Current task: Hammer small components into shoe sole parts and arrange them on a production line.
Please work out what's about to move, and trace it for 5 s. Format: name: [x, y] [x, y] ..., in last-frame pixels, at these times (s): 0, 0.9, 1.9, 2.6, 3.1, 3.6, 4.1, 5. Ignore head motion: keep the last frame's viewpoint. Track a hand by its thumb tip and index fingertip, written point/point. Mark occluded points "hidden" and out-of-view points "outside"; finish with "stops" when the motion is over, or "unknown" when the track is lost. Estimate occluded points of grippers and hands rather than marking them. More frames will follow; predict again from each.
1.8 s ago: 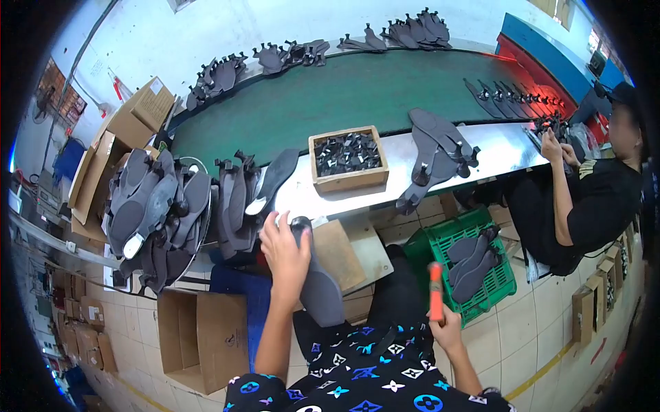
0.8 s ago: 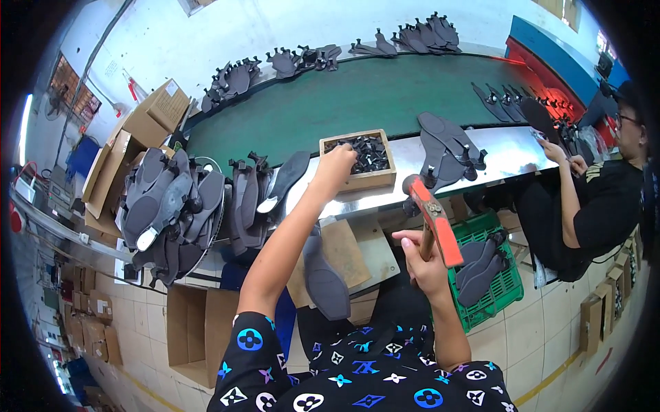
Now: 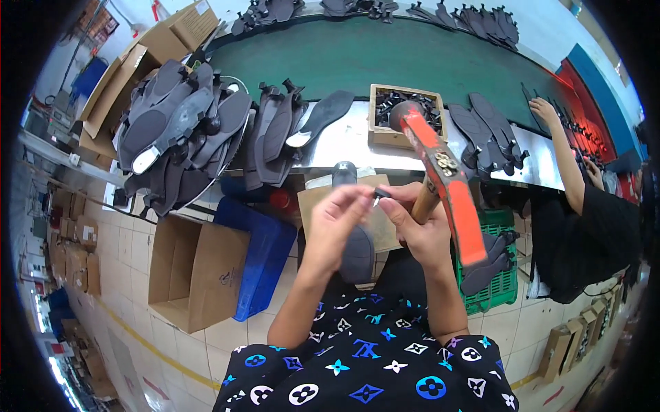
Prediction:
red-headed hammer with wooden handle: [435, 185] [354, 170] [441, 218] [381, 200] [363, 235] stops
gray heeled shoe sole: [354, 235] [368, 246] [370, 241] [363, 307] [370, 348] [356, 376] [368, 376] [297, 139]
small black heel tip: [379, 194] hidden [355, 188] [364, 248] [378, 289] [407, 342] [404, 327] [346, 82]
left hand: [366, 198]/[367, 188] [357, 197]/[351, 181] [360, 208]/[339, 163] [363, 268]/[364, 262] [373, 312]/[382, 308] [385, 358]/[395, 354] [387, 354]/[391, 343] [298, 136]/[296, 121]
right hand: [380, 208]/[382, 192] [362, 193]/[360, 183] [404, 252]/[413, 219] [396, 226]/[398, 197] [387, 296]/[363, 280] [407, 350]/[395, 319] [407, 346]/[390, 319] [506, 133]/[515, 133]

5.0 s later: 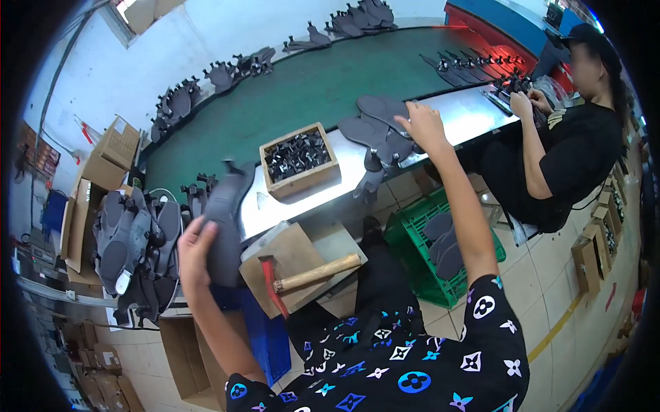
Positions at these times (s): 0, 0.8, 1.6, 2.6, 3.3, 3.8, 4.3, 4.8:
red-headed hammer with wooden handle: [301, 278] [299, 280] [398, 261] [289, 211] [274, 241] [272, 249] [291, 259] [300, 252]
gray heeled shoe sole: [225, 221] [201, 218] stops
gray heeled shoe sole: [388, 111] [214, 301] [282, 280] [289, 278] [318, 290] [320, 292] [317, 289] [320, 286]
left hand: [212, 226]/[210, 212] [192, 288]/[172, 264] [288, 159]/[289, 157] [258, 237]/[241, 227] [286, 254]/[278, 244] [285, 257]/[279, 245] [286, 258]/[266, 236] [294, 263]/[282, 245]
right hand: [400, 117]/[410, 110] [326, 282]/[302, 262] [394, 270]/[391, 268] [282, 245]/[283, 232] [286, 250]/[280, 241] [295, 252]/[281, 246] [304, 281]/[287, 254] [312, 275]/[296, 255]

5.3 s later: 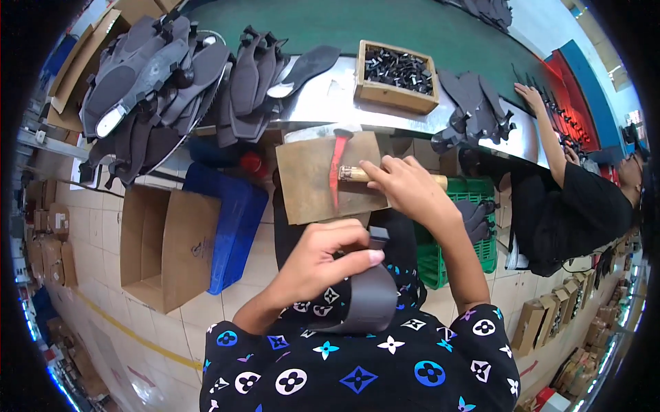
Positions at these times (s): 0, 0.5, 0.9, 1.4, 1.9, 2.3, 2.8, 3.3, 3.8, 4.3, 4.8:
red-headed hammer with wooden handle: [359, 174] [364, 183] [364, 183] [364, 183] [364, 183] [364, 183] [364, 183] [364, 183] [364, 183] [403, 210] [418, 220]
gray heeled shoe sole: [366, 294] [371, 316] [365, 311] [376, 296] [404, 321] [419, 352] [403, 312] [322, 106] [308, 73] stops
gray heeled shoe sole: hidden hidden hidden hidden hidden hidden hidden [531, 114] hidden [419, 203] [482, 199]
small black heel tip: [378, 234] [394, 252] [395, 247] [418, 262] [443, 278] [463, 291] [427, 134] [382, 43] hidden hidden hidden
left hand: [376, 258]/[365, 257] [391, 267]/[399, 286] [389, 265]/[400, 283] [395, 249]/[392, 259] [435, 276]/[438, 276] [442, 322]/[454, 304] [434, 287]/[444, 247] [334, 105]/[334, 89] [399, 145]/[386, 72] [322, 152]/[299, 125] [371, 67]/[369, 65]
right hand: [376, 184]/[371, 161] [417, 242]/[374, 258] [419, 241]/[375, 257] [396, 241]/[388, 239] [441, 268]/[426, 266] [482, 307]/[443, 275] [441, 260]/[428, 252] [507, 107]/[519, 104] [461, 96]/[429, 93] [417, 228]/[421, 226] [412, 227]/[411, 233]

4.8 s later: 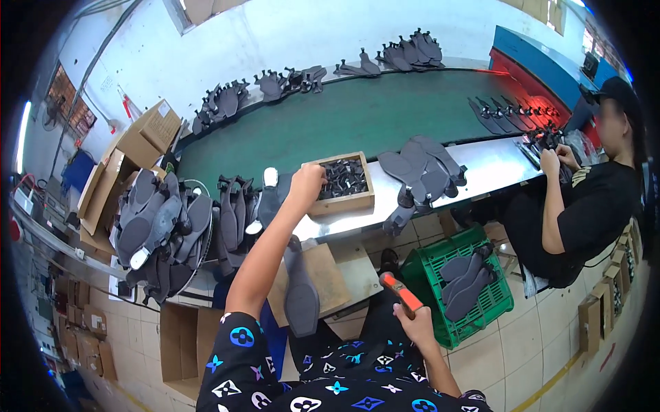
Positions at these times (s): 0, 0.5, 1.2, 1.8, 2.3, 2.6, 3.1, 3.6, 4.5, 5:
red-headed hammer with wooden handle: [403, 297] [396, 225] [318, 219] [300, 246] [305, 255] [321, 238] [308, 263] [334, 262] [311, 256] [315, 277]
gray heeled shoe sole: [299, 288] [299, 288] [294, 298] [304, 307] [303, 310] [302, 308] [305, 306] [303, 307] [310, 351] [286, 371]
small black heel tip: hidden [333, 225] [301, 242] [302, 248] [303, 253] [303, 256] [303, 257] [302, 258] [312, 304] [305, 338]
left hand: [324, 179]/[323, 178] [322, 234]/[325, 228] [298, 244]/[292, 234] [305, 260]/[298, 253] [302, 261]/[300, 253] [304, 264]/[304, 253] [303, 265]/[303, 252] [312, 276]/[275, 237] [314, 320]/[319, 313] [313, 351]/[326, 356]
right hand: [397, 305]/[400, 309] [368, 248]/[362, 237] [306, 248]/[306, 240] [307, 258]/[303, 249] [313, 265]/[306, 257] [321, 269]/[322, 249] [316, 288]/[317, 268] [316, 302]/[322, 266] [325, 271]/[317, 252] [319, 346]/[304, 330]

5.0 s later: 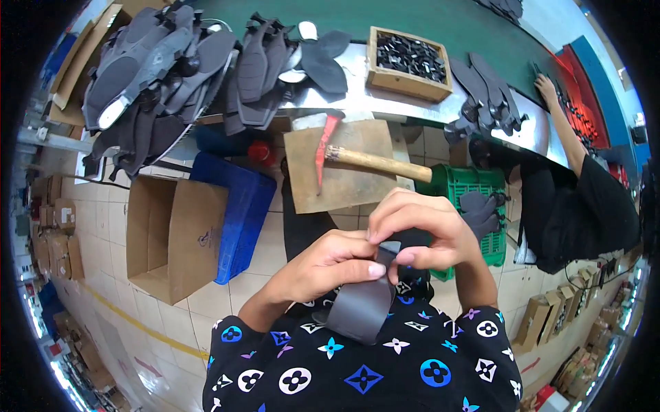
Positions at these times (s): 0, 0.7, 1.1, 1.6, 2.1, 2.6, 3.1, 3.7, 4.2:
red-headed hammer with wooden handle: [356, 158] [356, 158] [356, 158] [356, 158] [396, 188] [423, 210] [437, 224] [467, 193] [489, 189]
gray heeled shoe sole: [363, 302] [360, 318] [306, 90] [317, 43] [313, 52] stops
gray heeled shoe sole: hidden hidden hidden [516, 105] [409, 127] [346, 186] [349, 182] stops
small black heel tip: [390, 248] [400, 276] [352, 81] [327, 17] stops
left hand: [379, 265]/[387, 273] [377, 291]/[385, 281] [308, 75]/[306, 59] [312, 69]/[307, 49] [364, 137]/[357, 89] [333, 149]/[309, 119] [389, 53]/[388, 49] [400, 52]/[399, 48] [393, 49]/[388, 45]
right hand: [396, 260]/[378, 232] [412, 299]/[400, 262] [507, 190]/[496, 190] [506, 110]/[515, 107] [451, 143]/[396, 108] [418, 228]/[429, 236] [422, 236]/[422, 252] [445, 200]/[446, 221] [463, 188]/[461, 210]

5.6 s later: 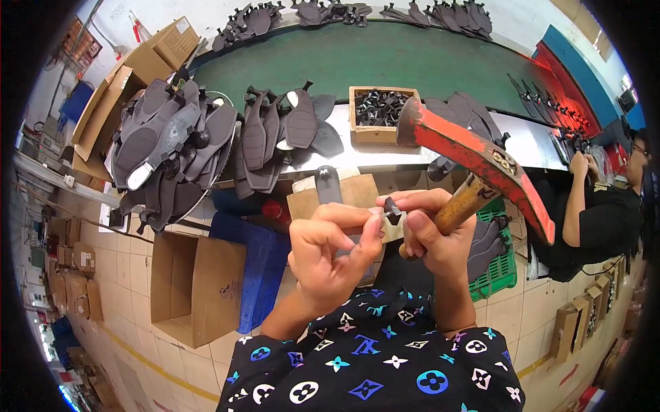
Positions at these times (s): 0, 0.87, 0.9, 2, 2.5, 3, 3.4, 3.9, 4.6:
red-headed hammer with wooden handle: [480, 180] [350, 151] [348, 153] [368, 162] [362, 187] [431, 156] [369, 221] [380, 226] [380, 226]
gray heeled shoe sole: [329, 193] [353, 240] [354, 240] [353, 239] [355, 239] [353, 240] [358, 308] [365, 318] [382, 205]
small black heel tip: [392, 210] [335, 180] [334, 181] [331, 183] [332, 187] [333, 191] [363, 256] [384, 275] hidden
left hand: [379, 228]/[341, 230] [337, 186]/[331, 175] [338, 189]/[331, 177] [334, 193]/[331, 181] [342, 203]/[297, 154] [335, 203]/[331, 189] [367, 277]/[363, 283] [387, 293]/[401, 307] [363, 206]/[367, 183]
right hand: [409, 211]/[400, 203] [342, 179]/[340, 170] [342, 181]/[340, 173] [362, 204]/[361, 176] [356, 215]/[354, 187] [393, 208]/[396, 177] [365, 232]/[354, 209] [396, 261]/[372, 280] [475, 199]/[476, 180]

